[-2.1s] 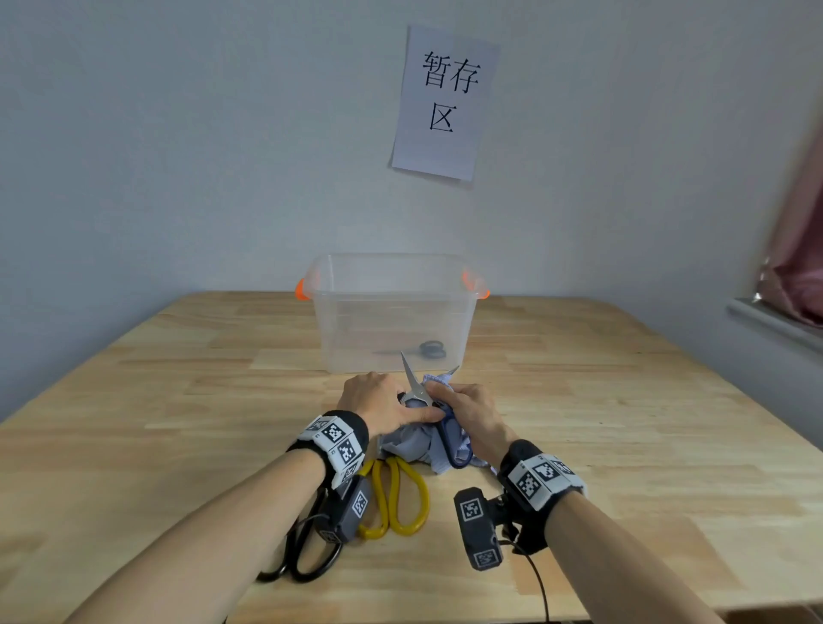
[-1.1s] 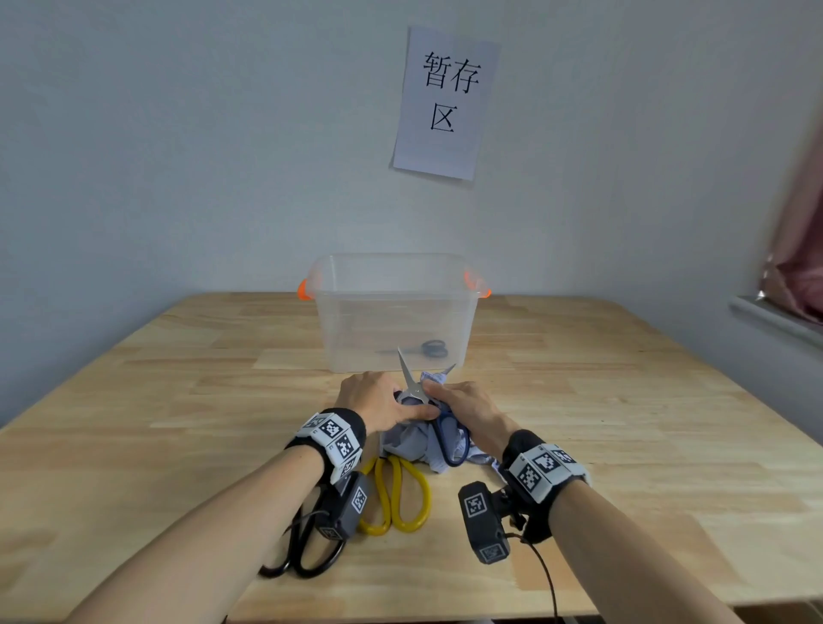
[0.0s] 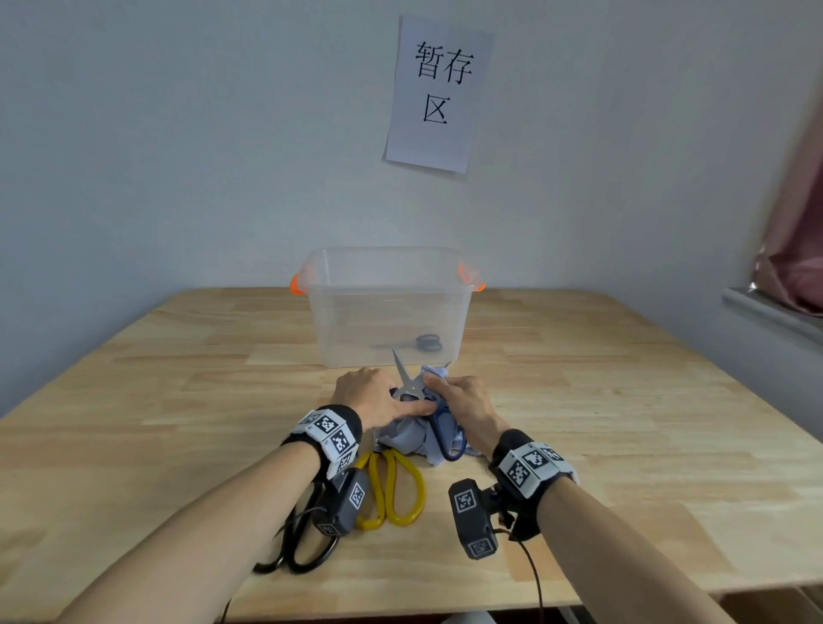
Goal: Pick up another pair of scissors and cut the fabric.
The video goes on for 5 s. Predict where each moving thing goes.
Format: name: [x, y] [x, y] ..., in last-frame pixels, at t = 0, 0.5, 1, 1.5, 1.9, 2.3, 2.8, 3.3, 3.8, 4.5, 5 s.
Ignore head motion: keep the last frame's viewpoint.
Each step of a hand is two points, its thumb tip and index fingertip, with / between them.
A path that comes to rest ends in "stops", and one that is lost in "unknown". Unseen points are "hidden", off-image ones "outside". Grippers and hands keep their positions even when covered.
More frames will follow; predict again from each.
blue-handled scissors: [414, 392] [412, 398] [417, 397] [413, 395] [413, 401] [397, 395] [416, 388] [417, 395] stops
light blue-grey fabric: [423, 428] [425, 425] [426, 426] [424, 429] [429, 423] [454, 411] [446, 433] [441, 433] [435, 433] [435, 434] [429, 438]
left hand: [440, 406]/[385, 409] [439, 412]/[386, 417] [441, 411]/[390, 417] [440, 409]/[386, 415] [439, 413]/[383, 420] [424, 406]/[365, 405] [445, 404]/[384, 397] [441, 411]/[385, 409] [446, 413]/[393, 414] stops
right hand: [425, 374]/[423, 398] [429, 368]/[436, 402] [434, 373]/[430, 393] [421, 380]/[427, 409] [436, 374]/[434, 392] [461, 370]/[467, 391] [436, 391]/[431, 400] [442, 397]/[426, 395] [432, 388]/[421, 401] [436, 380]/[423, 400] [426, 391]/[430, 406]

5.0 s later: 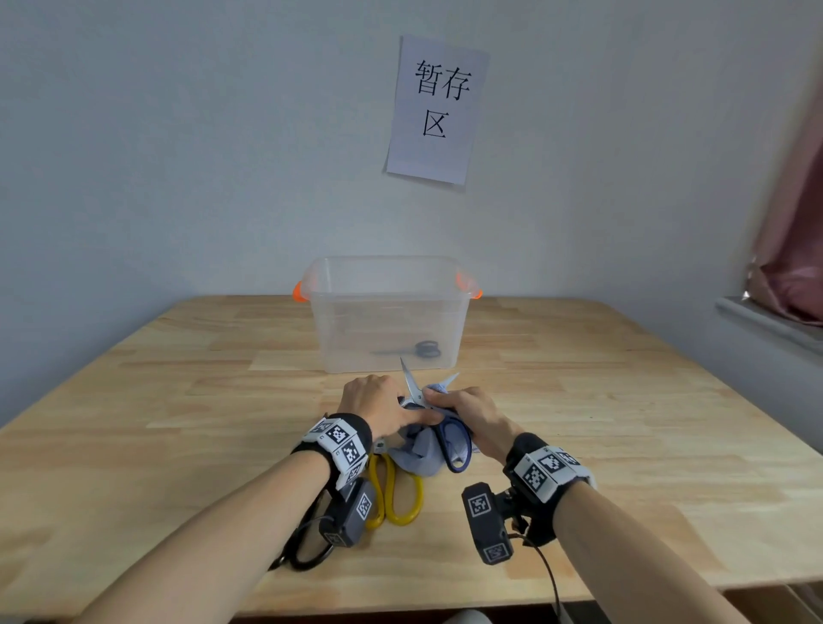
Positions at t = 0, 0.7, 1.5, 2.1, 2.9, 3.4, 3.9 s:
blue-handled scissors: [420, 403] [420, 403] [424, 403] [419, 404] [416, 406] [413, 385] [424, 376]
light blue-grey fabric: [428, 440] [433, 441] [436, 434] [433, 431] [446, 416] [437, 428] [438, 433]
left hand: [443, 417]/[397, 415] [446, 419]/[401, 414] [447, 416]/[397, 417] [443, 419]/[390, 420] [438, 421]/[381, 416] [437, 392]/[392, 409] [449, 378]/[435, 397]
right hand: [425, 394]/[429, 409] [427, 393]/[437, 410] [435, 384]/[443, 398] [435, 379]/[439, 397] [455, 376]/[451, 387] [447, 384]/[436, 399] [442, 396]/[431, 408]

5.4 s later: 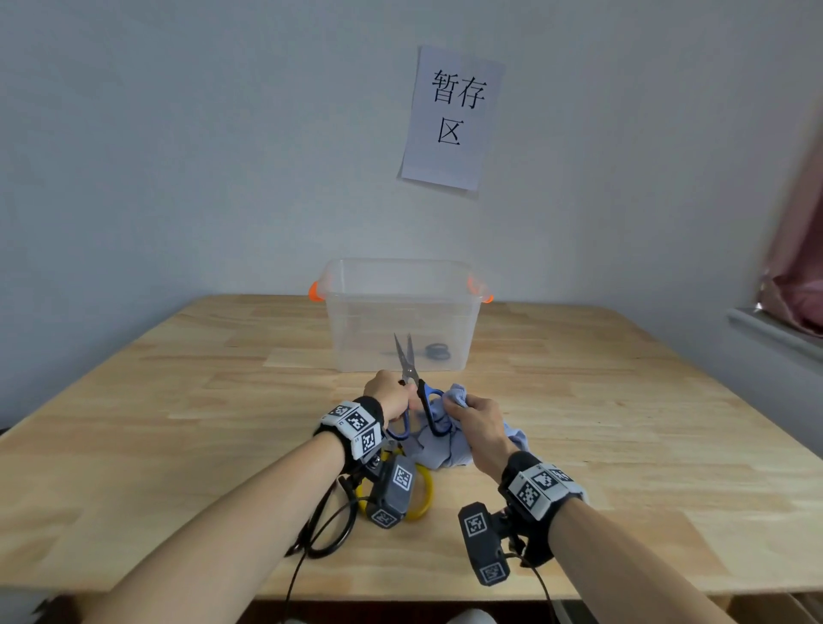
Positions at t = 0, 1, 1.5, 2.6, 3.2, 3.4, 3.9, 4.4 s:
blue-handled scissors: [411, 381] [432, 385] [438, 391] [441, 399] [431, 398] stops
light blue-grey fabric: [442, 431] [466, 418] [457, 428] [452, 431] [449, 430] [448, 434] [450, 431] [449, 437]
left hand: [412, 382]/[413, 397] [452, 396]/[416, 402] [460, 406]/[420, 404] [465, 412]/[412, 414] [455, 412]/[411, 416] [456, 412]/[412, 414] [458, 410]/[412, 414] [454, 416]/[414, 415]
right hand: [445, 404]/[446, 419] [469, 366]/[466, 390] [450, 381]/[452, 391] [452, 384]/[464, 405] [445, 384]/[447, 406] [439, 387]/[439, 411] [445, 379]/[468, 402] [440, 392]/[449, 419]

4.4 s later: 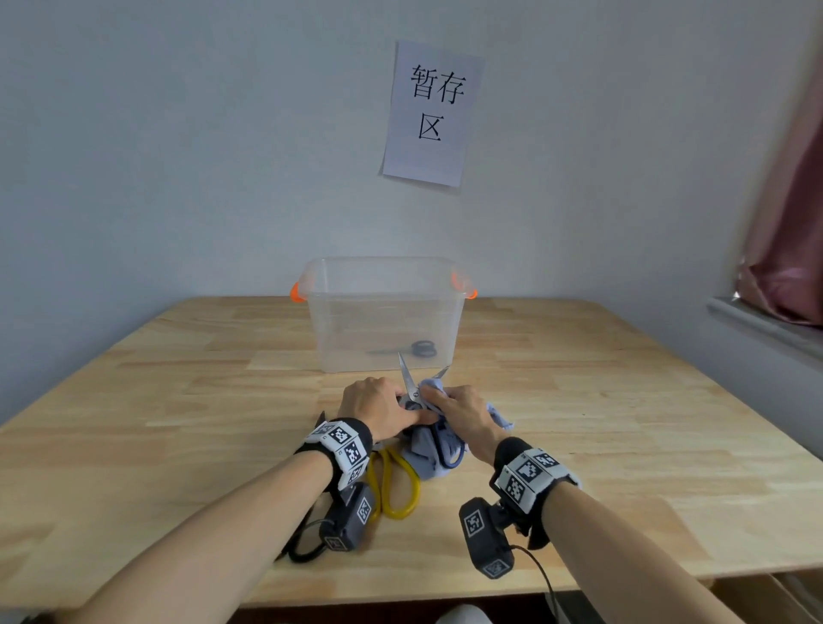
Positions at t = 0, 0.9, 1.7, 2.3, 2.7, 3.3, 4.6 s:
light blue-grey fabric: [433, 435] [432, 437] [434, 431] [433, 431] [437, 426] [449, 420] [444, 429]
left hand: [439, 414]/[399, 414] [438, 417]/[395, 421] [439, 420]/[402, 420] [433, 420]/[387, 425] [435, 419]/[382, 420] [431, 412]/[376, 414] [431, 407]/[391, 414]
right hand: [424, 390]/[433, 417] [426, 390]/[436, 418] [432, 379]/[441, 410] [435, 382]/[446, 402] [440, 374]/[455, 394] [465, 379]/[461, 393] [441, 400]/[431, 392]

